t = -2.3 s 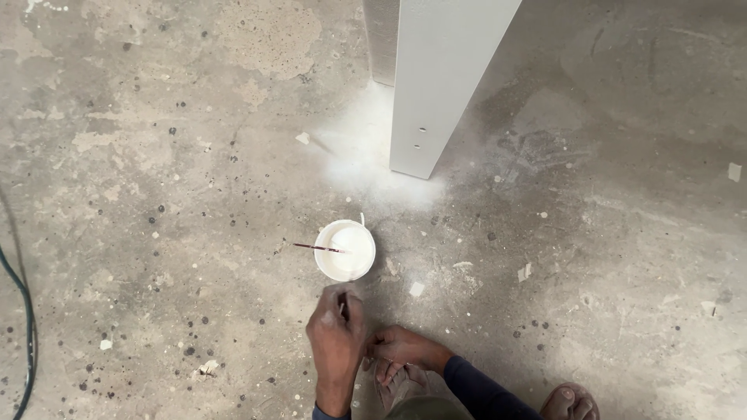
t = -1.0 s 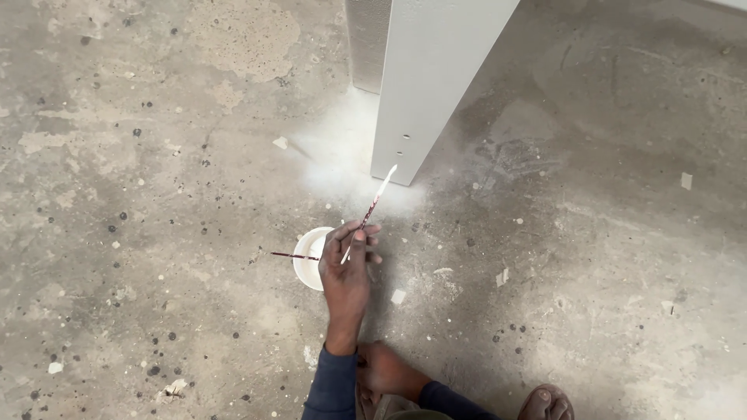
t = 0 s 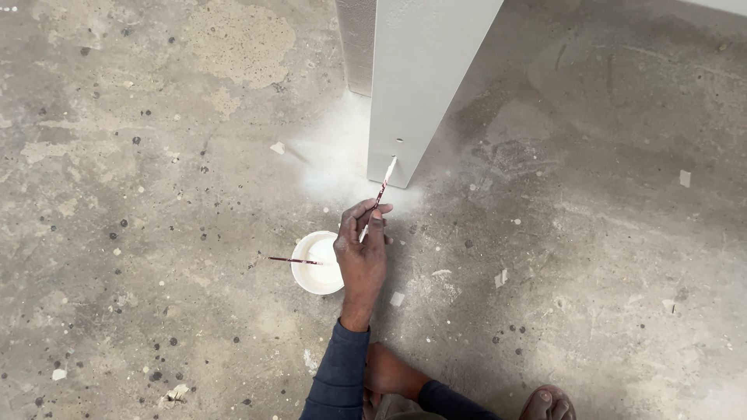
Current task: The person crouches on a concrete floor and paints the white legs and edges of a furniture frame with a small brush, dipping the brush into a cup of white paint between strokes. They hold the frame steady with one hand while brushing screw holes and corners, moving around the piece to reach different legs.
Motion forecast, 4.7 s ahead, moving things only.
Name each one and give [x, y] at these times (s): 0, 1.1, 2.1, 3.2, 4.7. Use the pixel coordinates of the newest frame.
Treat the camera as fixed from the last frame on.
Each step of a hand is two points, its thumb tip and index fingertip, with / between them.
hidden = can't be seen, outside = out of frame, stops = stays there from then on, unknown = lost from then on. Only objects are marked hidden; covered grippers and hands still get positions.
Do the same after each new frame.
small maroon paintbrush coated in white: [378, 199] [376, 196] [370, 204] [378, 186] [380, 180]
left hand: [378, 215]/[375, 202] [375, 213]/[374, 197] [362, 227]/[363, 211] [378, 213]/[375, 198] [373, 203]/[376, 185]

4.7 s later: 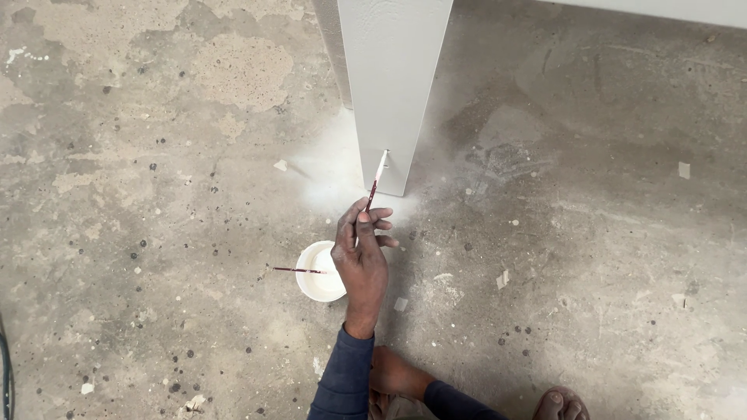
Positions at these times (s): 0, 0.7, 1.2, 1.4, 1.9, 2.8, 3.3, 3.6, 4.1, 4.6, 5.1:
small maroon paintbrush coated in white: [372, 195] [377, 192] [381, 191] [378, 189] [374, 190] [295, 255] [295, 255] stops
left hand: [366, 217]/[369, 199] [379, 221]/[377, 197] [382, 216]/[383, 195] [380, 214]/[381, 192] [376, 215]/[378, 197] [291, 283]/[294, 265] [290, 282]/[295, 264] [292, 284]/[297, 266] stops
right hand: [357, 376]/[356, 385] [357, 377]/[357, 387] [355, 377]/[356, 387] [353, 373]/[354, 378] [355, 370]/[357, 379] [372, 146]/[424, 113] [377, 187]/[423, 140] [370, 166]/[425, 131] [372, 165]/[418, 122] [393, 196]/[429, 154] [397, 179]/[416, 167]

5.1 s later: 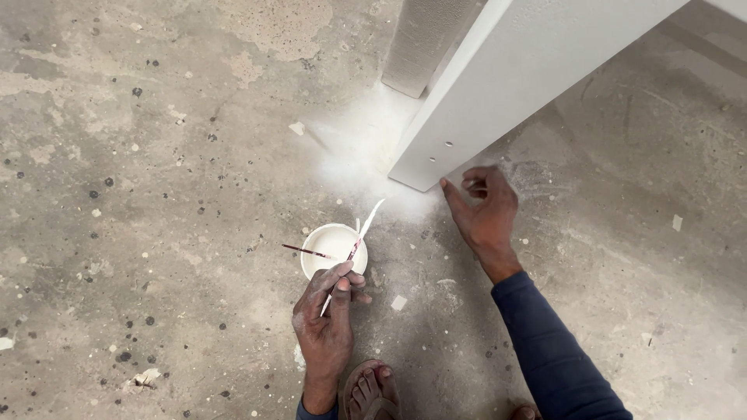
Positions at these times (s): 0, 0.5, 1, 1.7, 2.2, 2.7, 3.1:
small maroon paintbrush coated in white: [351, 254] [352, 252] [351, 252] [350, 252] [340, 263] [339, 268] [323, 271]
left hand: [344, 281]/[351, 262] [346, 280]/[352, 261] [346, 279]/[351, 260] [345, 280]/[351, 261] [334, 291]/[340, 272] [335, 295]/[340, 274] [316, 297]/[317, 280]
right hand: [445, 185]/[465, 177] [434, 168]/[477, 154] [435, 166]/[480, 153] [430, 193]/[455, 183] [348, 268]/[357, 280] [351, 270]/[354, 277] [364, 273]/[358, 271]

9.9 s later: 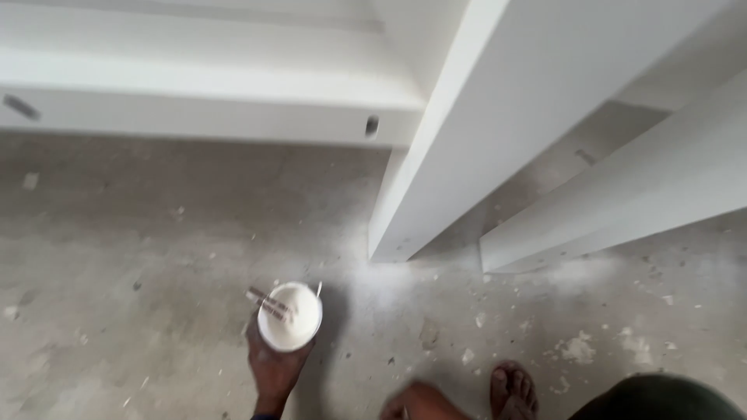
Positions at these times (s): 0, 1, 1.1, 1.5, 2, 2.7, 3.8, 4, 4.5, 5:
white paint cup: [289, 316] [279, 332] stops
small maroon paintbrush coated in white: [272, 302] [257, 330] stops
left hand: [311, 335]/[261, 309] [276, 355]/[209, 364] [277, 354]/[213, 361] [285, 352]/[231, 352] [277, 354]/[232, 354] [272, 347]/[232, 346] [261, 361]/[222, 360] [256, 362]/[215, 366] [437, 350]/[430, 340] [489, 376]/[486, 369]
right hand: [376, 418]/[388, 419] [390, 256]/[421, 211] [387, 262]/[418, 212] [376, 271]/[403, 227] [379, 274]/[401, 231] [376, 267]/[399, 234] [373, 269]/[390, 237] [383, 276]/[400, 255] [575, 305]/[595, 287] [588, 288]/[581, 241]

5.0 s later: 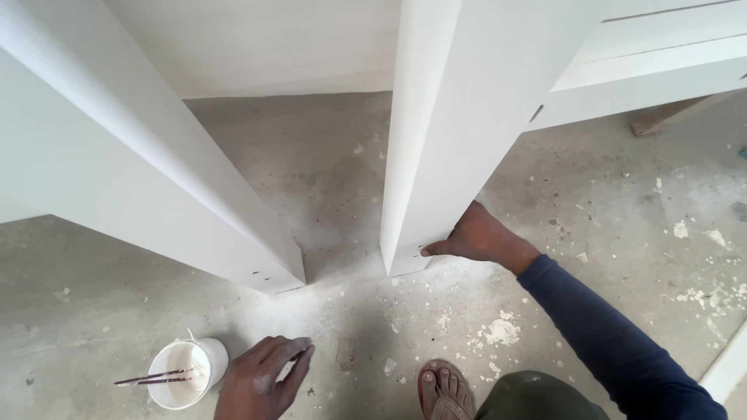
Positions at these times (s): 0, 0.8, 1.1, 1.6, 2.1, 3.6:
left hand: [311, 352]/[306, 346] [271, 350]/[265, 337] [266, 347]/[261, 332] [268, 341]/[265, 323] [265, 344]/[259, 328] outside
right hand: [422, 257]/[422, 212] [411, 261]/[419, 221] [403, 261]/[417, 218] [399, 263]/[418, 217] [401, 255]/[420, 220] [408, 372]/[427, 364]

